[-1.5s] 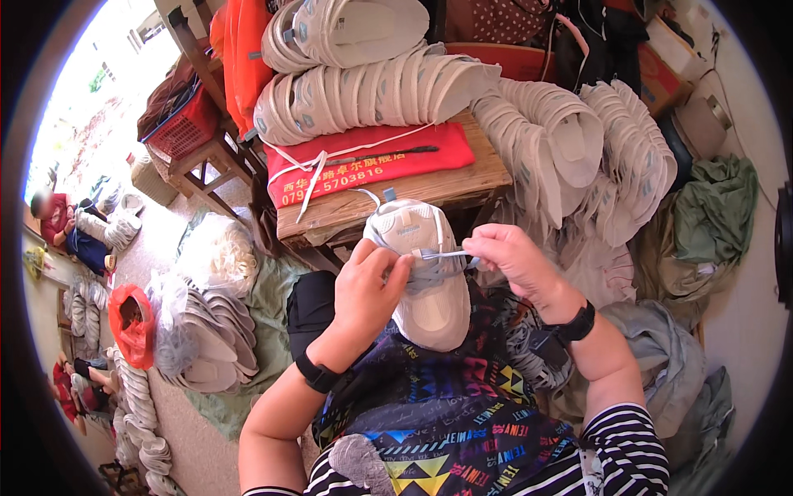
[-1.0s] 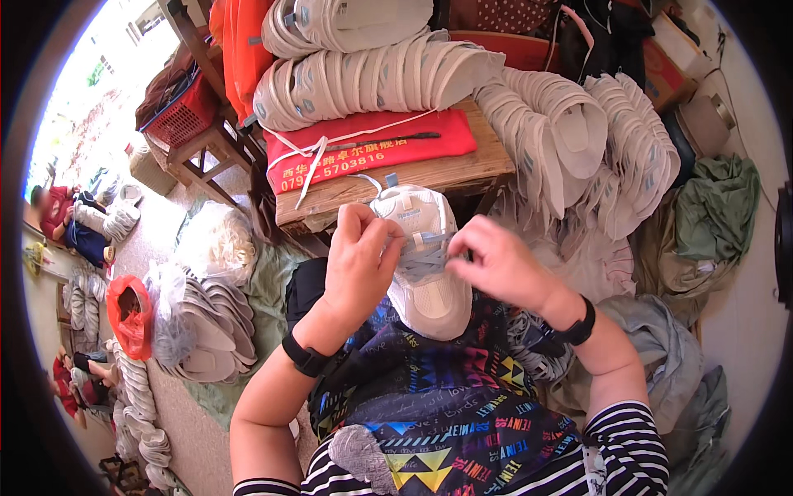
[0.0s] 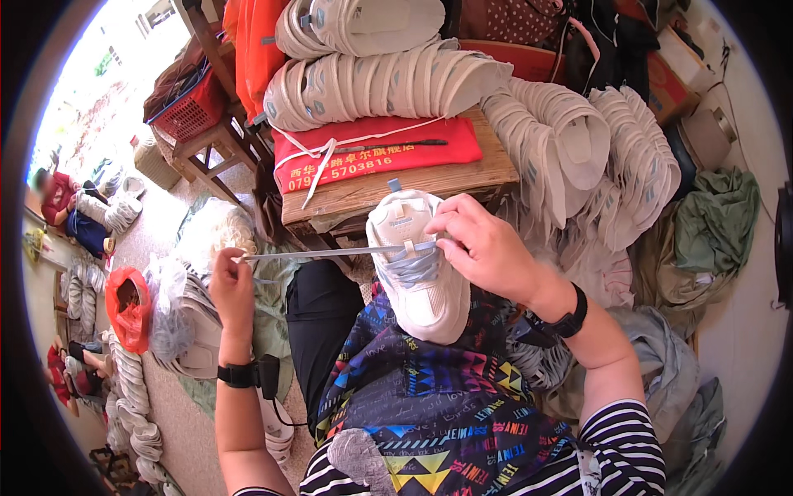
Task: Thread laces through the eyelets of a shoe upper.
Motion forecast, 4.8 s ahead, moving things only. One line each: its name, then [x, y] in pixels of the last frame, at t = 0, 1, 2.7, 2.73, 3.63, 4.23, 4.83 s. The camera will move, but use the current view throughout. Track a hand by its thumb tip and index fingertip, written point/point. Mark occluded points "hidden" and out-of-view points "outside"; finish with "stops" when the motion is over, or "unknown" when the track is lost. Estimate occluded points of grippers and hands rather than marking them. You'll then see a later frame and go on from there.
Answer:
left hand: [245, 264]/[245, 253] [395, 258]/[388, 254] [384, 250]/[387, 276] [382, 254]/[385, 281] [292, 241]/[293, 258] [375, 244]/[386, 222] [336, 244]/[344, 263]
right hand: [441, 247]/[436, 235] [433, 253]/[438, 241] [434, 218]/[447, 227] [433, 220]/[445, 228] [462, 225]/[464, 233] [429, 252]/[426, 226] [423, 239]/[429, 222]

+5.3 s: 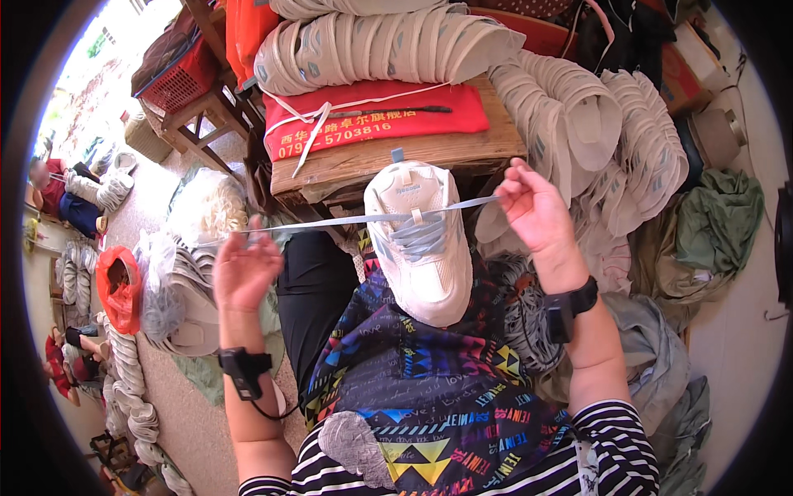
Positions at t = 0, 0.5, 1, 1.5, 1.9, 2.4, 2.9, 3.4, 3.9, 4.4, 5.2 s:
light blue shoelace: [416, 229] [418, 233] [412, 234] [413, 235] [414, 236] [415, 236] [416, 236] [415, 235] [413, 237] [390, 226] [407, 226]
left hand: [233, 233]/[235, 238] [171, 278]/[173, 267] [335, 214]/[345, 207] [352, 218]/[361, 220] [371, 237]/[375, 246] [376, 228]/[370, 229] [367, 231]/[376, 212] [375, 247]/[368, 224] [380, 237]/[380, 232] [389, 155]/[394, 157] [355, 132]/[382, 165]
right hand: [522, 169]/[518, 163] [583, 213]/[579, 206] [478, 202]/[475, 203] [453, 223]/[455, 229] [456, 217]/[459, 213] [457, 211]/[450, 199] [456, 217]/[444, 201] [448, 219]/[446, 200] [435, 219]/[448, 212] [416, 209]/[415, 211] [443, 226]/[452, 211]

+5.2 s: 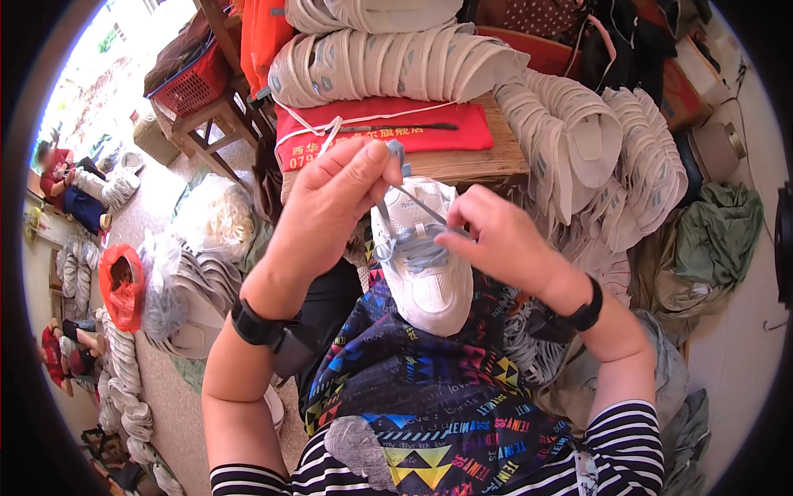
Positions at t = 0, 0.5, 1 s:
left hand: [373, 144]/[396, 176] [325, 188]/[347, 207] [368, 171]/[406, 173]
right hand: [450, 238]/[460, 224] [460, 224]/[456, 222] [392, 241]/[393, 219]

